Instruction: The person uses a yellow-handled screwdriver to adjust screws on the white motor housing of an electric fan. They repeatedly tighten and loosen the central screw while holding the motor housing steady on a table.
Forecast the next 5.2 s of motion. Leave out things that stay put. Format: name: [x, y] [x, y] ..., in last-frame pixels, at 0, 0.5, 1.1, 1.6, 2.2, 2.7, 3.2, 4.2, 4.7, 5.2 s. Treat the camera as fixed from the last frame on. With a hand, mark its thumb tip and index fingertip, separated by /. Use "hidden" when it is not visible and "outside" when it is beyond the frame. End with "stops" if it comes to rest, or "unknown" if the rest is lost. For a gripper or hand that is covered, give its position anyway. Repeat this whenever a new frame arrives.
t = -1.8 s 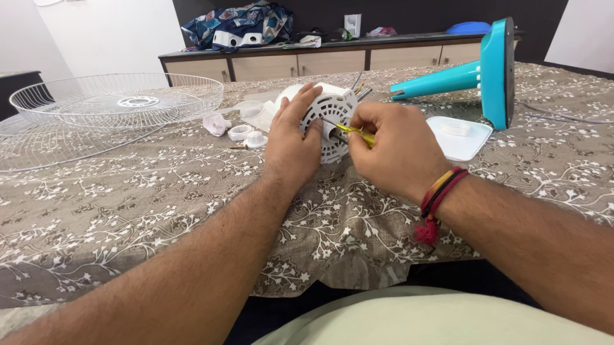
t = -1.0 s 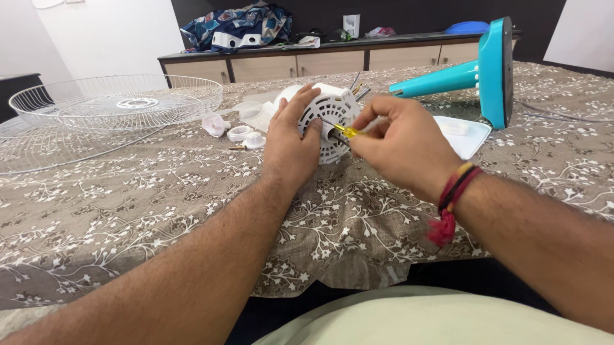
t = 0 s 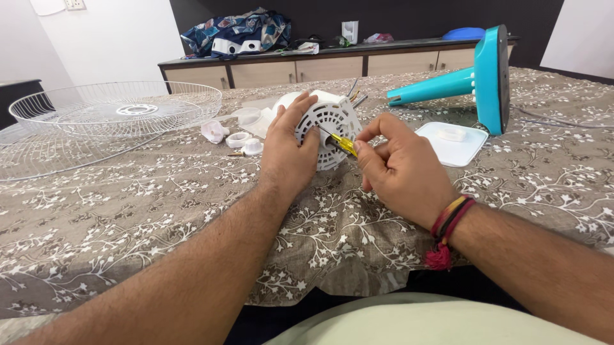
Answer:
right hand: [361, 150]/[364, 148] [357, 155]/[356, 144] [352, 139]/[358, 138] [346, 134]/[346, 146] [344, 143]/[347, 148] [349, 151]/[349, 146] [359, 129]/[354, 140] [351, 138]/[347, 143] [353, 144]/[361, 152] [346, 144]/[357, 142]

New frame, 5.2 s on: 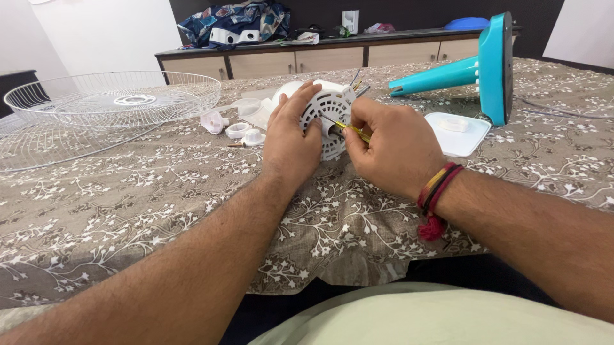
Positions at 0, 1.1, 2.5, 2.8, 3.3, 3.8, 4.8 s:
right hand: [347, 132]/[358, 130] [364, 115]/[351, 123] [346, 135]/[355, 135] [344, 131]/[352, 137] [343, 136]/[350, 142] [350, 129]/[352, 144] [353, 131]/[359, 126]

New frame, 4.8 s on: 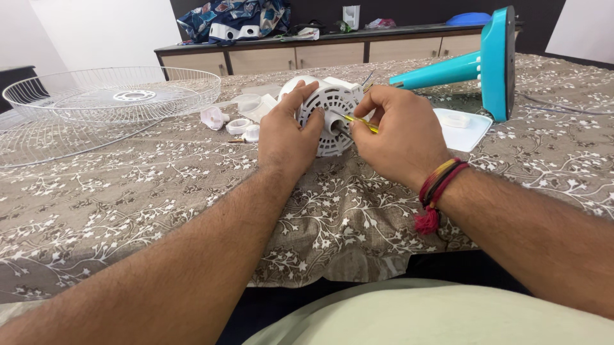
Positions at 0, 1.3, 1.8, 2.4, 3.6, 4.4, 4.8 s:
yellow-handled screwdriver: [355, 121] [348, 114] [353, 119] [347, 119] [357, 116] [369, 129] [371, 120]
left hand: [320, 112]/[316, 83] [320, 111]/[316, 82] [320, 114]/[315, 78] [347, 130]/[358, 140] [351, 129]/[350, 137] [350, 127]/[357, 143] [351, 128]/[352, 142]
right hand: [355, 125]/[361, 119] [352, 116]/[363, 113] [352, 128]/[356, 119] [354, 123]/[362, 122] [356, 124]/[365, 120] [371, 126]/[375, 138] [375, 125]/[374, 129]

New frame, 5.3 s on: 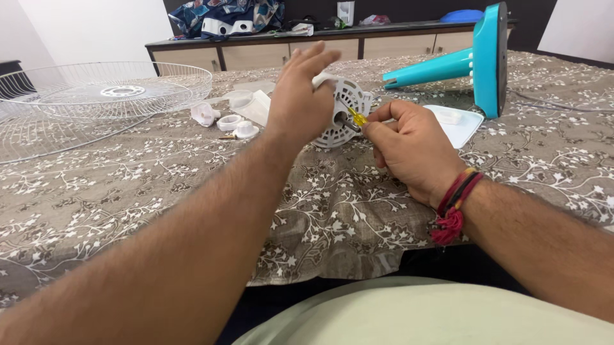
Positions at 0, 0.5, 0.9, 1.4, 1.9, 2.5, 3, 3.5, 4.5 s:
yellow-handled screwdriver: [359, 119] [362, 120] [368, 119] [371, 123] [370, 119] [356, 122] [354, 121] [354, 120] [349, 121]
left hand: [331, 79]/[339, 51] [314, 71]/[299, 75] [334, 58]/[327, 84] [333, 72]/[336, 91] [321, 68]/[312, 52] [316, 102]/[329, 76] [323, 108]/[334, 81] [320, 105]/[329, 79] [317, 110]/[325, 81]
right hand: [366, 128]/[364, 127] [371, 124]/[367, 133] [376, 125]/[373, 131] [379, 131]/[367, 120] [380, 125]/[369, 124] [335, 133]/[333, 141] [338, 133]/[336, 140] [342, 129]/[340, 141] [350, 131]/[356, 132]

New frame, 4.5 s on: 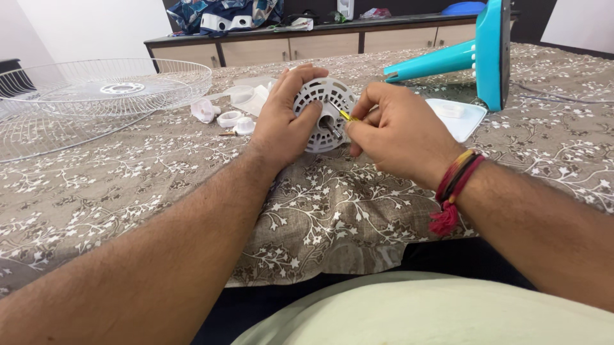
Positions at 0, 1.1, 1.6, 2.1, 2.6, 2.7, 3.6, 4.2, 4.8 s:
yellow-handled screwdriver: [347, 116] [345, 114] [355, 119] [362, 126] [355, 133] [348, 119] [353, 121] [358, 110] [352, 105]
white fan motor housing: [319, 109] [318, 110] [317, 109] [314, 99] stops
left hand: [315, 106]/[323, 76] [317, 107]/[325, 76] [319, 110]/[326, 78] [339, 99]/[327, 116] [340, 104]/[324, 113] [338, 104]/[328, 115] [341, 118]/[342, 131] [343, 121]/[342, 133] [342, 121]/[343, 137]
right hand: [349, 126]/[354, 127] [341, 122]/[348, 130] [347, 101]/[351, 114] [350, 107]/[353, 112] [348, 108]/[355, 114] [344, 131]/[358, 113] [363, 132]/[368, 140] [363, 114]/[373, 119] [364, 112]/[366, 114]

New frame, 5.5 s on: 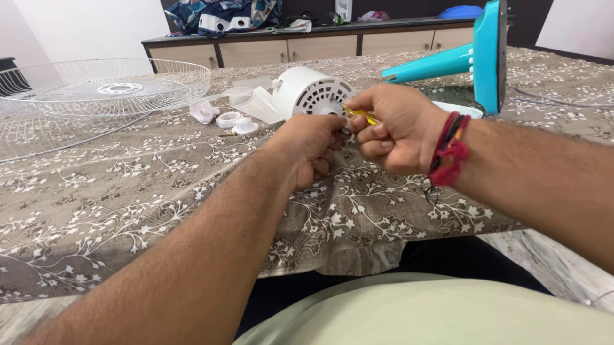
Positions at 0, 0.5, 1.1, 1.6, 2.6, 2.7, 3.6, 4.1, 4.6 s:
yellow-handled screwdriver: [358, 113] [353, 112] [346, 110] [351, 112] [357, 114] [359, 111] [345, 107] [361, 109] [394, 124]
left hand: [340, 122]/[341, 136] [344, 118]/[344, 133] [338, 117]/[340, 134] [339, 122]/[344, 136] [338, 117]/[344, 134] [339, 113]/[344, 134] [339, 118]/[343, 135] [337, 121]/[342, 139] [322, 121]/[325, 123]
right hand: [351, 104]/[356, 111] [356, 114]/[356, 122] [350, 116]/[346, 116] [351, 102]/[351, 114] [349, 98]/[349, 106] [350, 96]/[351, 104] [348, 109]/[345, 117] [359, 96]/[361, 108] [389, 114]/[382, 111]

